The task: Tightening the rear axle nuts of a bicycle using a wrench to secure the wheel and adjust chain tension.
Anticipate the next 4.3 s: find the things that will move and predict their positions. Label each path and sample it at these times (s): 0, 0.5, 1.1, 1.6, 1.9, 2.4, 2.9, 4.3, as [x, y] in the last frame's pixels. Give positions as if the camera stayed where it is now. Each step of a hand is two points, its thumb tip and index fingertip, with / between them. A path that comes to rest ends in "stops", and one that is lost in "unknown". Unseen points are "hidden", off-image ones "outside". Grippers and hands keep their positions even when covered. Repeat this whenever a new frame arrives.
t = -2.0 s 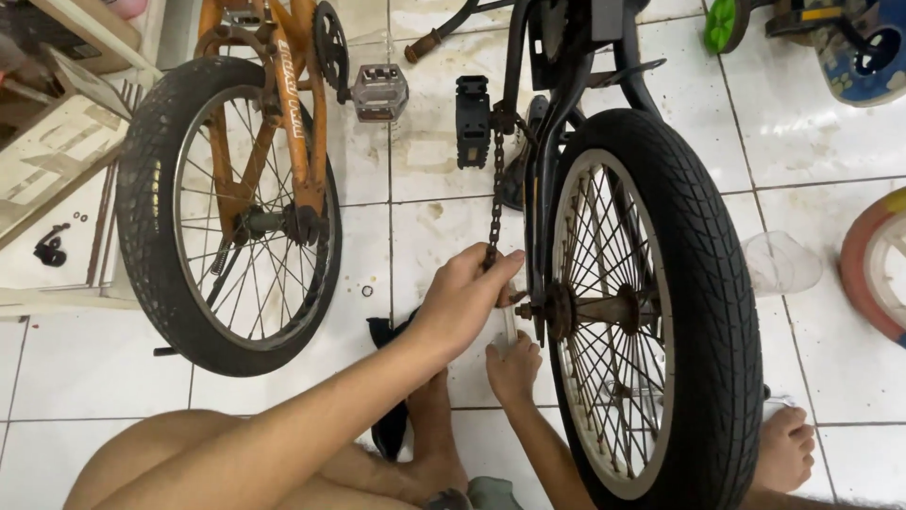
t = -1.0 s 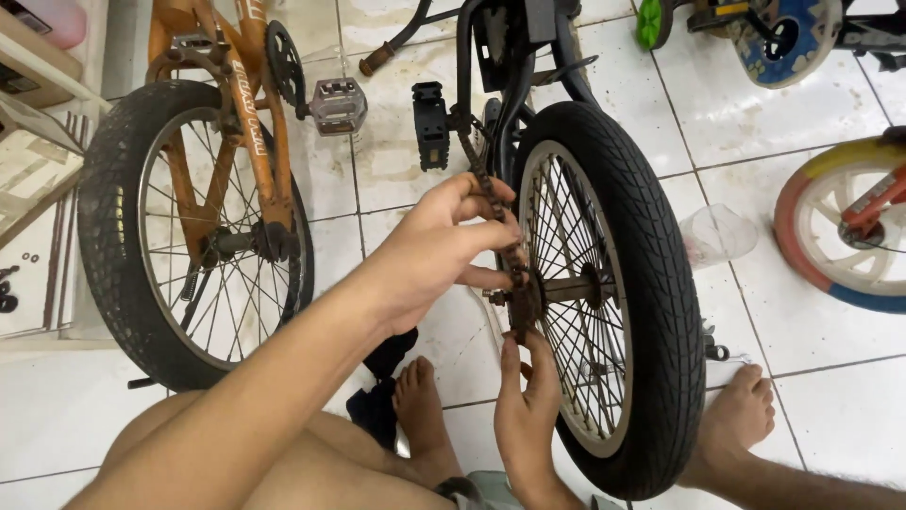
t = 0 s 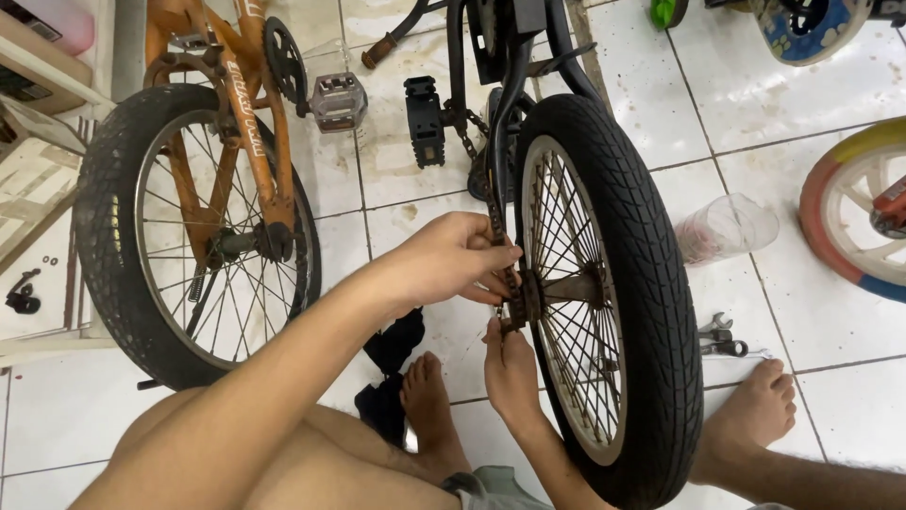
rusty bicycle chain: [495, 220] [502, 219] [491, 226] [497, 219] [498, 219] [487, 232] [497, 221] [493, 164]
left hand: [512, 254]/[507, 269] [525, 244]/[518, 264] [478, 259]/[498, 268] [457, 233]/[452, 221] [489, 228]/[483, 204] [487, 224]/[487, 209] [514, 193]/[507, 197] outside
right hand: [495, 324]/[485, 343] [475, 309]/[474, 327] [506, 310]/[489, 315] [496, 315]/[477, 361] [499, 334]/[488, 379] [503, 338]/[491, 361] [517, 334]/[508, 335] [480, 312]/[517, 267]

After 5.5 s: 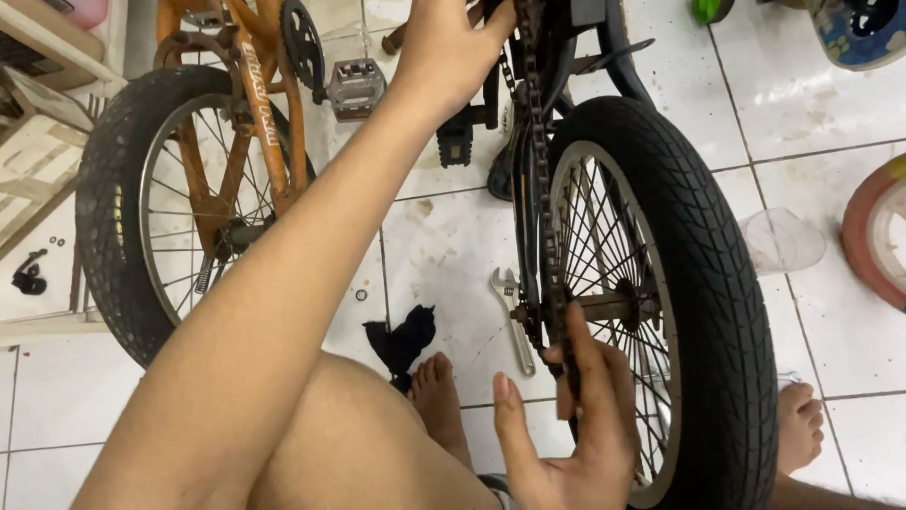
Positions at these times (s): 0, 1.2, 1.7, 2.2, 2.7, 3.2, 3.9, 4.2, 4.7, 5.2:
rusty bicycle chain: [541, 177] [537, 166] [548, 167] [557, 164] [532, 174] [553, 171] [587, 135] [569, 147] [578, 123] [585, 124]
left hand: [514, 3]/outside [410, 87]/[417, 89] outside outside outside/[543, 14] outside outside outside outside outside
right hand: [505, 387]/[578, 311] [510, 359]/[578, 307] [501, 383]/[546, 344] [564, 368]/[531, 343] [568, 327]/[559, 332] [570, 331]/[562, 337] [541, 395]/[547, 363] [533, 389]/[557, 350] [524, 368]/[563, 317] [520, 350]/[574, 288]

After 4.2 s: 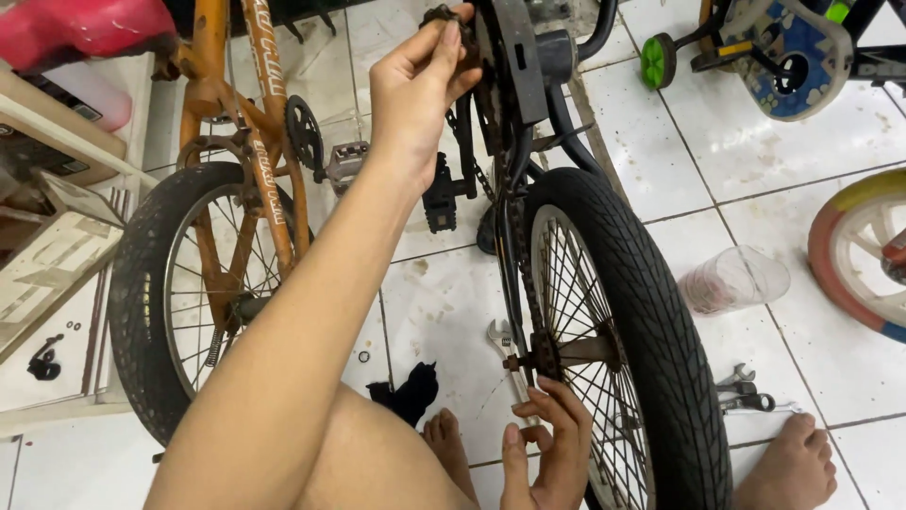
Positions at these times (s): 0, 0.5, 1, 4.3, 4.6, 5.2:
rusty bicycle chain: [518, 220] [520, 203] [525, 203] [501, 240] [514, 215] [513, 207]
left hand: [457, 33]/[469, 15] [479, 24]/[487, 12] [494, 25]/[499, 19] unknown
right hand: [510, 437]/[530, 398] [499, 417]/[531, 367] [493, 400]/[536, 340] [530, 365]/[520, 375] [534, 393]/[514, 386] [538, 399]/[509, 389]

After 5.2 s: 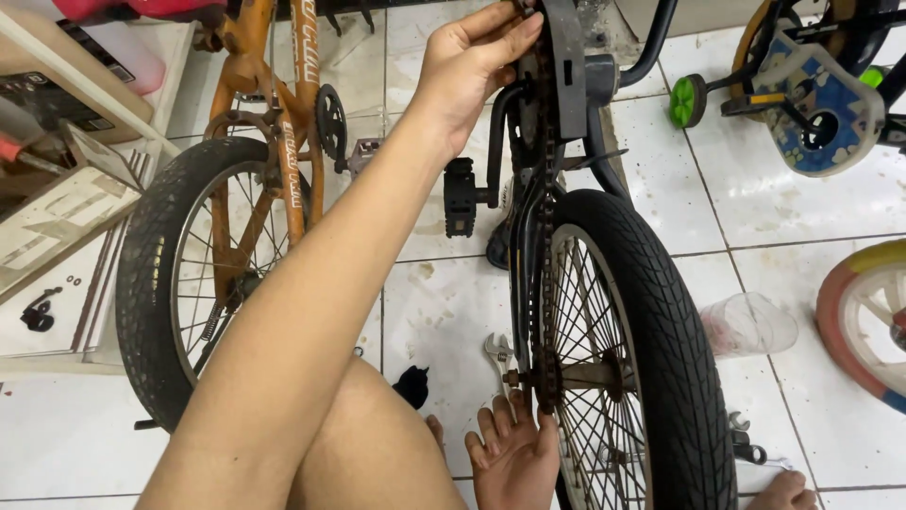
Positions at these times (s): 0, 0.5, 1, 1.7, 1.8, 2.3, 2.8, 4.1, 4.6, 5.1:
left hand: [533, 32]/[532, 7] [529, 28]/[541, 7] [524, 16]/[540, 15] [522, 15]/[531, 20] [521, 15]/[530, 22] [529, 23]/[516, 72] [549, 59]/[538, 32] [550, 48]/[521, 17] [544, 51]/[537, 33] [546, 46]/[536, 28]
right hand: [542, 409]/[515, 395] [552, 409]/[516, 390] [553, 414]/[514, 401] [559, 411]/[520, 400] [558, 411]/[517, 397] [553, 418]/[506, 411] [542, 421]/[506, 424] [534, 416]/[513, 419] [528, 423]/[514, 418] [525, 423]/[514, 422]

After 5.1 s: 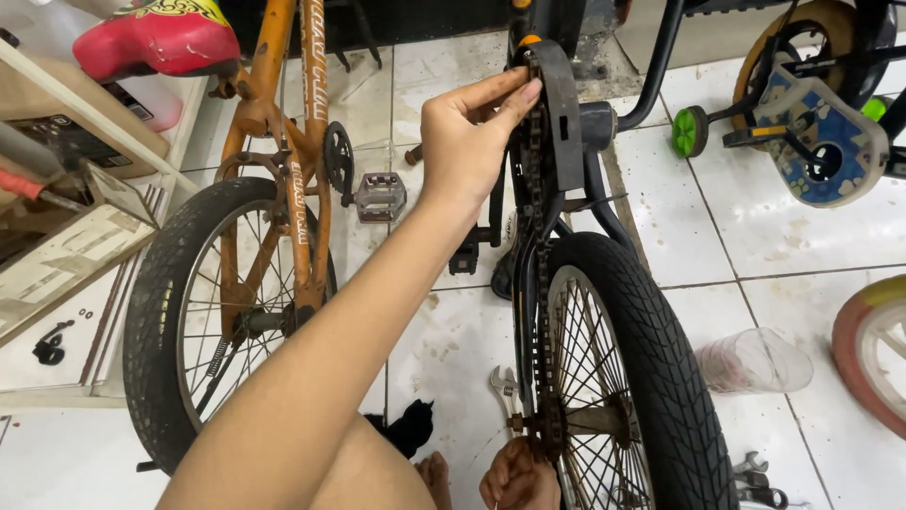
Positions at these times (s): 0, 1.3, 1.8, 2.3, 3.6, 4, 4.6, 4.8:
black bicycle pedal and crank: [466, 248] [466, 248] [466, 248] [466, 248] [450, 196] [448, 98] [444, 121] [448, 163]
left hand: [535, 95]/[525, 77] [532, 82]/[526, 67] [542, 107]/[527, 67] [533, 121]/[513, 72] [481, 233]/[469, 168] [489, 124]/[464, 58] [463, 158]/[462, 103] [456, 175]/[459, 117]
right hand: [525, 457]/[513, 456] [534, 452]/[514, 455] [535, 459]/[514, 453] [535, 457]/[509, 450] [543, 461]/[515, 441] [527, 466]/[503, 438] [507, 451]/[496, 438] [514, 446]/[499, 430]

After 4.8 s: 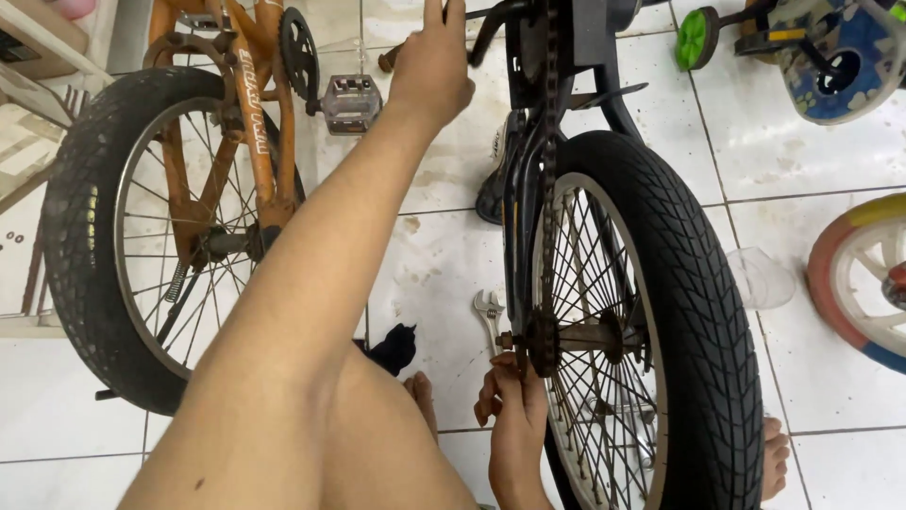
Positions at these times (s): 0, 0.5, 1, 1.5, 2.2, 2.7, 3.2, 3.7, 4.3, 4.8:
black bicycle pedal and crank: [442, 64] [456, 143] outside [441, 72] [451, 155] stops
silver adjustable wrench: [493, 331] [493, 331] [493, 331] [493, 331] [493, 331] [488, 326] [471, 340] [484, 339] [473, 358] [478, 387]
left hand: [450, 81]/[456, 4] [481, 163]/[469, 92] outside [454, 117]/[464, 41] [475, 251]/[481, 77] [395, 351]/[395, 279] [429, 320]/[415, 279] [449, 337]/[446, 298] [477, 330]/[453, 305] [475, 373]/[451, 352]
right hand: [506, 374]/[491, 358] [508, 376]/[496, 361] [495, 380]/[480, 368] [502, 386]/[490, 365] [470, 377]/[465, 365] [484, 368]/[493, 356] [457, 380]/[476, 358] [471, 367]/[470, 370] [450, 398]/[447, 395] [488, 369]/[461, 413]

